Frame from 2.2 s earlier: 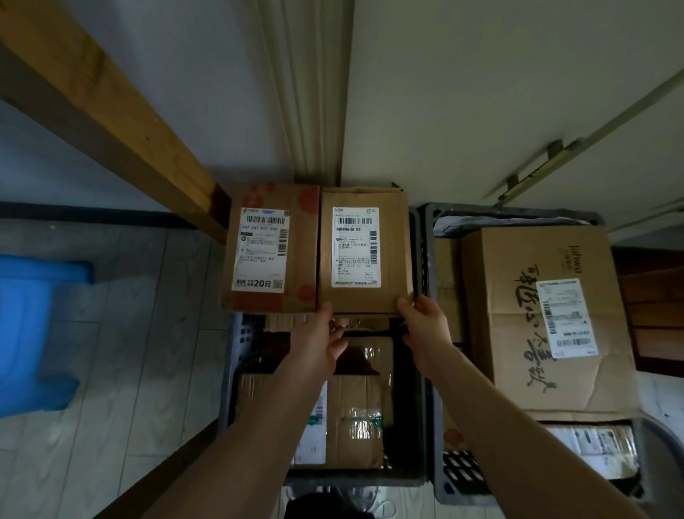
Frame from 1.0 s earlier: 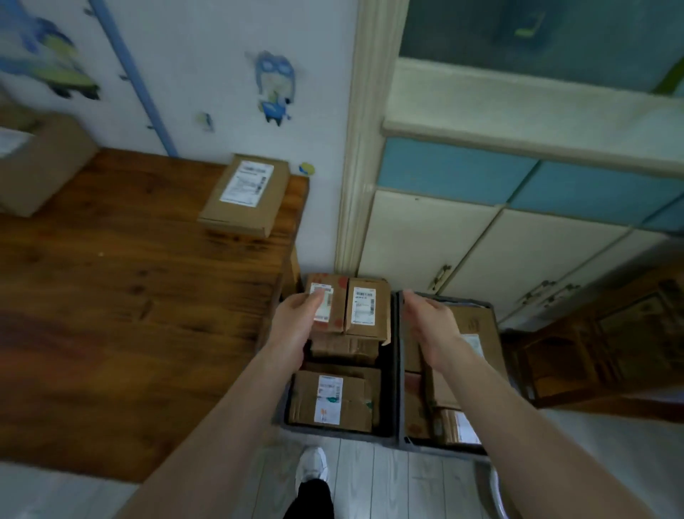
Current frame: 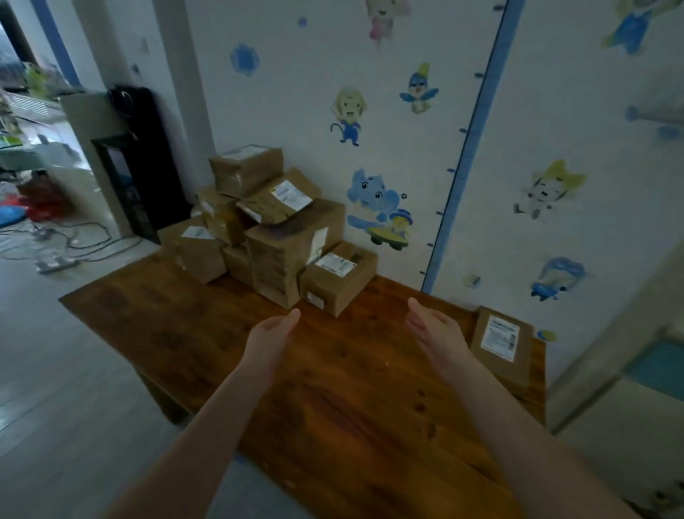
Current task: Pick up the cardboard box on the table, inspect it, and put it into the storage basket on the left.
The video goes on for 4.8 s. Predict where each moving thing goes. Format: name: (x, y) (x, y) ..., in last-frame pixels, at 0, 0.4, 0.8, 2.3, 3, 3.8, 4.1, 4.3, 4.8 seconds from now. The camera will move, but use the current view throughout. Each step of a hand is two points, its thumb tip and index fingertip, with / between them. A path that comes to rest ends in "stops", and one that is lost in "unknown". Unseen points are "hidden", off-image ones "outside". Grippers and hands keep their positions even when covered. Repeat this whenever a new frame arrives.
rectangular taped cardboard box with printed barcode: (338, 276) (338, 276) (338, 276) (339, 310) (354, 262) (344, 266) (334, 264) (332, 263) (343, 243)
left hand: (298, 309)/(301, 317) (288, 269)/(284, 276) (295, 260)/(290, 268) (308, 299)/(297, 298) (305, 261)/(300, 250) (310, 227)/(311, 211) (306, 221)/(298, 209) (306, 210)/(304, 193) (301, 208)/(302, 192)
right hand: (405, 297)/(407, 306) (361, 256)/(367, 267) (346, 253)/(355, 267) (334, 303)/(342, 315) (321, 262)/(346, 272) (329, 223)/(350, 225) (319, 224)/(328, 226) (320, 206)/(341, 213) (317, 219)/(341, 215)

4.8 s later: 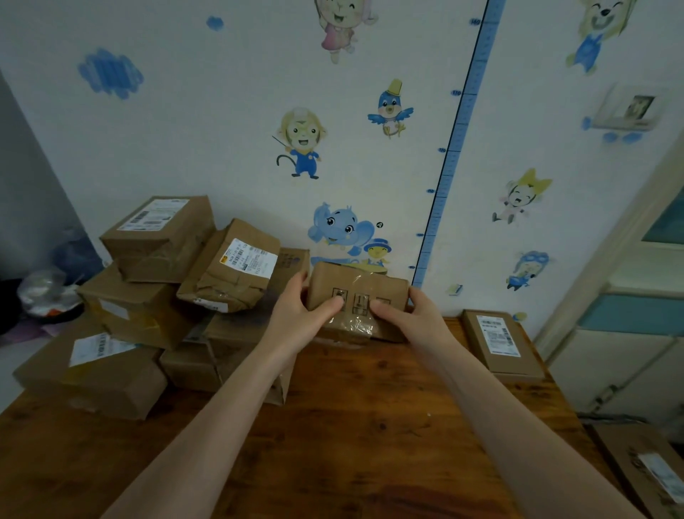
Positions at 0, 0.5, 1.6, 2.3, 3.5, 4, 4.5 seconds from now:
rectangular taped cardboard box with printed barcode: (357, 305) (346, 322) (360, 299) (349, 320) (365, 350) (349, 325) (348, 328)
left hand: (343, 296)/(318, 267) (328, 272)/(311, 277) (338, 289)/(318, 281) (338, 290)/(323, 282) (357, 311)/(339, 299) (354, 312)/(339, 286) (349, 309)/(327, 291)
right hand: (368, 304)/(382, 285) (374, 303)/(381, 295) (383, 295)/(394, 292) (402, 291)/(397, 294) (378, 314)/(379, 317) (358, 333)/(366, 325) (363, 325)/(367, 315)

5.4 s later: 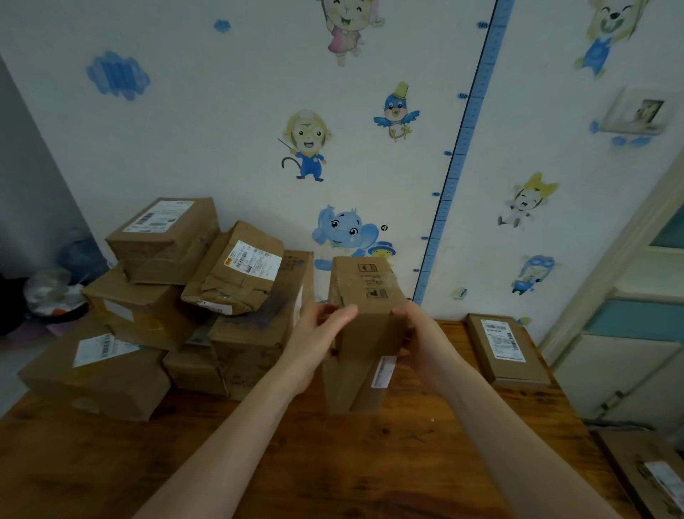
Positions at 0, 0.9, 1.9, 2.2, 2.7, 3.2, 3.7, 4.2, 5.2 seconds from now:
rectangular taped cardboard box with printed barcode: (363, 330) (368, 316) (479, 331) (525, 330) (527, 335) (521, 336) stops
left hand: (358, 305)/(343, 303) (351, 298)/(343, 299) (469, 334)/(450, 339) (515, 331)/(500, 339) (521, 331)/(506, 344) (515, 334)/(498, 346) (504, 339)/(502, 350) (504, 325)/(492, 335) (327, 315)/(332, 327)
right hand: (387, 309)/(382, 308) (395, 320)/(387, 329) (528, 335)/(523, 335) (574, 330)/(565, 334) (570, 334)/(559, 338) (560, 341)/(553, 340) (554, 341)/(540, 351) (575, 332)/(570, 340) (417, 318)/(416, 322)

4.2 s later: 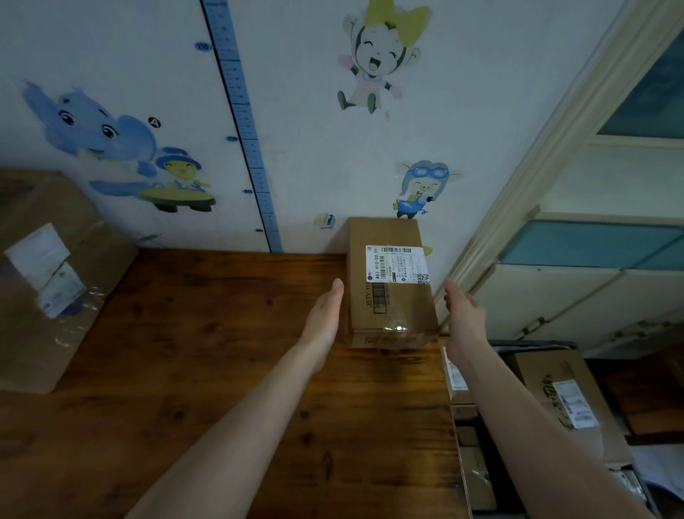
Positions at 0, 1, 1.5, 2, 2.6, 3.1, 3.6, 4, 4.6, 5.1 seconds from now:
crumpled cardboard box with yellow-marked label: outside outside outside outside outside (38, 202) (60, 234) (59, 265) (65, 297) (63, 285)
left hand: (339, 277)/(339, 285) outside outside outside outside outside outside outside outside outside
right hand: (445, 281)/(447, 288) (86, 304)/(135, 298) outside outside outside outside outside outside outside outside

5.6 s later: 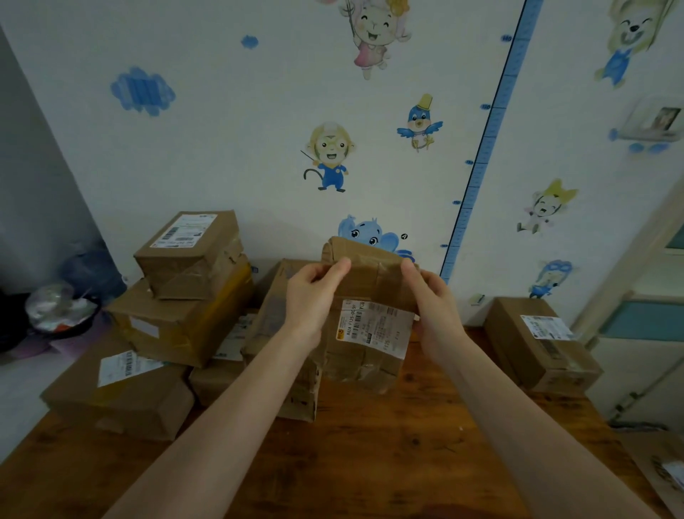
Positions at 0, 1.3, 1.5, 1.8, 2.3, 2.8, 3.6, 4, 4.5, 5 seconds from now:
crumpled cardboard box with yellow-marked label: (366, 315) (371, 293) (372, 302) (367, 305) (373, 299) (379, 295) (370, 309) (371, 323) (372, 331) (366, 329)
left hand: (345, 259)/(344, 268) (363, 275)/(346, 270) (364, 278)/(345, 263) (356, 280)/(337, 274) (369, 299)/(362, 288) (374, 302)/(361, 287) (361, 282)/(352, 276) (359, 280)/(351, 273) (362, 284)/(351, 265) (361, 270)/(354, 262)
right hand: (402, 262)/(401, 267) (381, 287)/(391, 279) (390, 273)/(389, 280) (390, 286)/(385, 292) (377, 303)/(392, 310) (394, 291)/(404, 300) (393, 296)/(409, 295) (386, 300)/(406, 290) (378, 302)/(404, 279) (378, 292)/(403, 267)

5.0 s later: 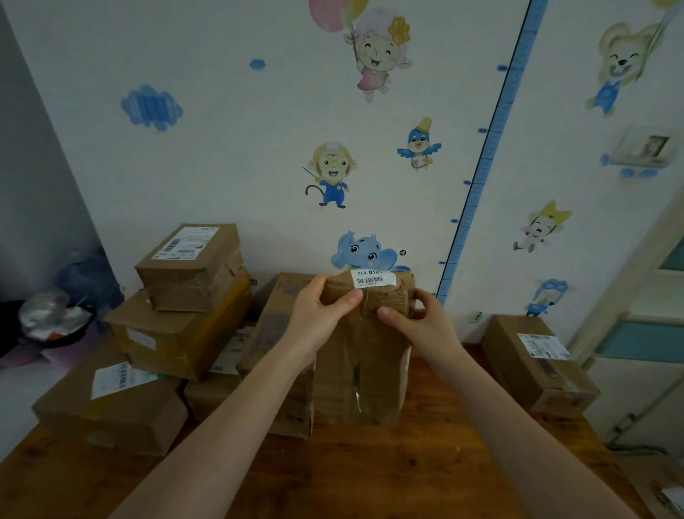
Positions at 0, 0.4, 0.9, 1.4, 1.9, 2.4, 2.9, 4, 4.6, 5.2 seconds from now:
crumpled cardboard box with yellow-marked label: (364, 345) (368, 312) (379, 292) (377, 293) (365, 282) (367, 296) (371, 301) (374, 312) (378, 293) (376, 290)
left hand: (361, 286)/(353, 278) (358, 284)/(352, 279) (366, 289)/(351, 294) (374, 294)/(352, 297) (350, 303)/(347, 284) (353, 291)/(346, 272) (385, 290)/(371, 270) (380, 299)/(377, 276) (377, 299)/(362, 275) (377, 305)/(366, 263)
right hand: (377, 307)/(402, 283) (385, 283)/(397, 270) (388, 285)/(404, 268) (397, 277)/(413, 274) (396, 301)/(402, 296) (366, 312)/(374, 321) (382, 306)/(374, 294) (391, 271)/(385, 275) (390, 289)/(390, 272) (396, 271)/(392, 272)

